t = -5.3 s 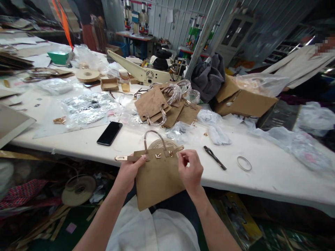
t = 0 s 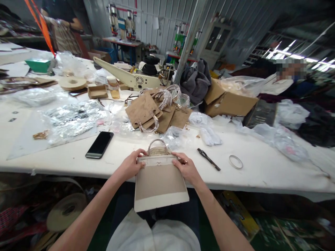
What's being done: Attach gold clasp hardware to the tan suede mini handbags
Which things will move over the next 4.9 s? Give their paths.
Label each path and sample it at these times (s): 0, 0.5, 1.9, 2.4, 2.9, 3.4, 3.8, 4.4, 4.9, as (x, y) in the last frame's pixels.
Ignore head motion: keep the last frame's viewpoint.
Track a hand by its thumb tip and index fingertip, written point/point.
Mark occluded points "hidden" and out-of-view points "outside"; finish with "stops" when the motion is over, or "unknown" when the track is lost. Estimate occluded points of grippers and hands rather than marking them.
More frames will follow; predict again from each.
small metal clasp backing plate: hidden hidden hidden (175, 137) (178, 144) (164, 167) stops
left hand: (144, 163)/(146, 156) (145, 164)/(147, 157) (150, 166)/(145, 160) (151, 166)/(144, 162) (152, 165)/(145, 161) (156, 166)/(157, 165) (155, 168)/(158, 165) (158, 167)/(158, 167) (156, 170)/(157, 167)
right hand: (174, 161)/(172, 154) (179, 162)/(179, 151) (174, 137)/(171, 138) (175, 137)/(172, 137) (180, 146)/(178, 146) (168, 170)/(164, 169) stops

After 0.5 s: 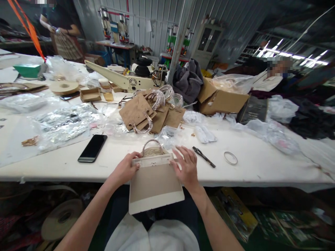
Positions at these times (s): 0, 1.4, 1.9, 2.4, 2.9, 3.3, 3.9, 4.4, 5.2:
small metal clasp backing plate: hidden hidden (170, 137) (171, 143) (158, 167) (158, 166) (157, 165) (155, 166) (153, 164)
left hand: (138, 164)/(141, 158) (144, 167)/(139, 161) (145, 167)/(138, 163) (146, 166)/(139, 162) (148, 166)/(151, 165) (148, 169)/(152, 165) (151, 167)/(152, 168) (149, 171)/(151, 168) (149, 171)/(152, 167)
right hand: (173, 161)/(172, 150) (168, 136)/(166, 138) (170, 137)/(167, 136) (172, 145)/(171, 145) (162, 169)/(158, 169) (163, 171)/(156, 170) (164, 172)/(158, 171) (163, 171)/(157, 171) (159, 163)/(151, 164)

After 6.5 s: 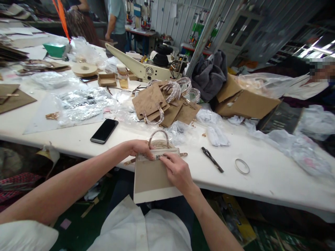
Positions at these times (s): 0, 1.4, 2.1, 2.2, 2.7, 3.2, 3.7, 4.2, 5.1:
black metal hand tool: (213, 160) (192, 157) (173, 151) (173, 152) (170, 152) (176, 153) (168, 146) (170, 154) (165, 145)
right hand: (167, 162)/(157, 157) (198, 141)/(196, 159) (178, 140)/(172, 147) (178, 141)/(174, 155) (174, 141)/(173, 155) (183, 139)/(180, 155) (168, 123)/(170, 138) (178, 140)/(176, 156) (167, 121)/(171, 139)

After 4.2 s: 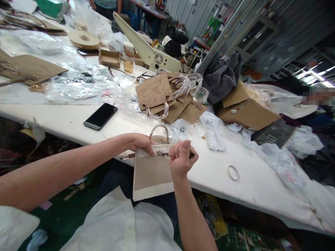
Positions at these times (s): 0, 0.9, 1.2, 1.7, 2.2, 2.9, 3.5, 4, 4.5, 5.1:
black metal hand tool: (177, 155) (172, 144) (174, 151) (175, 156) (165, 143) (168, 155) (165, 143) (166, 147) (173, 155) (179, 155)
right hand: (188, 142)/(181, 158) (179, 119)/(178, 138) (183, 137)/(177, 153) (188, 139)/(179, 156) (170, 117)/(171, 134) (174, 141)/(169, 157) (169, 119)/(169, 137) (169, 128)/(169, 144) (180, 145)/(174, 159) (188, 138)/(180, 155)

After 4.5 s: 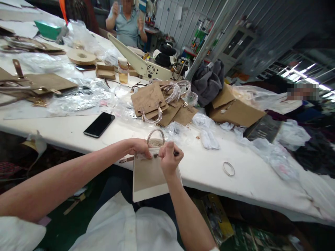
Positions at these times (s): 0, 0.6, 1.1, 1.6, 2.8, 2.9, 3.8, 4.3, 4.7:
tan suede handbag panel with handle: (152, 174) (154, 175) (152, 174) (159, 173) (164, 186) (164, 185) (156, 171) (152, 170) (153, 169)
black metal hand tool: (166, 154) (171, 154) (168, 152) (198, 155) (195, 157) stops
small metal clasp backing plate: (155, 155) (157, 156) (156, 155) (158, 155) (163, 165) (163, 164) (158, 153) (156, 153) (155, 152)
left hand: (152, 161)/(154, 157) (151, 160)/(155, 157) (152, 160)/(155, 156) (153, 160)/(155, 158) (158, 164)/(157, 161) (159, 162)/(157, 159) (148, 150)/(145, 147) (145, 146)/(142, 147) (143, 146)/(141, 146)
right hand: (171, 144)/(168, 159) (178, 138)/(173, 154) (177, 139)/(171, 154) (202, 134)/(201, 149) (185, 166)/(178, 156) (185, 166)/(178, 156) (174, 156)/(171, 149) (173, 154)/(171, 147) (172, 153)/(170, 146)

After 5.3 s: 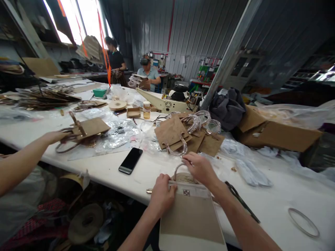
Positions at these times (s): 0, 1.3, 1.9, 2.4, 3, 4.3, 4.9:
left hand: (174, 186)/(172, 184) (172, 186)/(171, 184) (173, 187)/(171, 184) (173, 185)/(172, 183) (174, 184)/(172, 182) (165, 186)/(166, 184) (167, 186)/(167, 184)
right hand: (183, 160)/(181, 161) (158, 148)/(157, 148) (158, 147)/(158, 147) (181, 175)/(184, 178) (194, 189)/(192, 190) (170, 195)/(170, 193) (173, 192)/(171, 193)

